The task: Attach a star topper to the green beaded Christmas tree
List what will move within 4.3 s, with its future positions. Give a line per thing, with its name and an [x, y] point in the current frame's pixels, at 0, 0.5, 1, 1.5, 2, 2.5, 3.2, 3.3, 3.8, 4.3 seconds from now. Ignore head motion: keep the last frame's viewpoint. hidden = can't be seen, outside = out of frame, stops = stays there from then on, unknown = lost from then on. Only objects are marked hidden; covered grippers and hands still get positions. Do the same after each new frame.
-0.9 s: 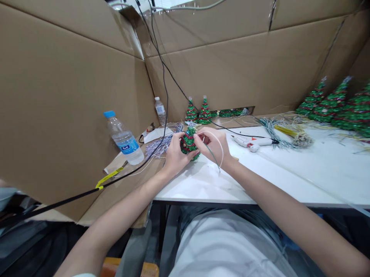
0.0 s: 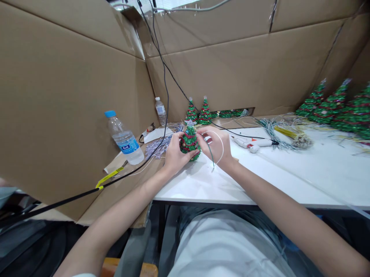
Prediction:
thin white and green wire: [216, 147] [217, 149] [215, 148] [219, 148] [219, 148] [216, 150] [217, 151] [217, 152] [212, 153] [208, 149]

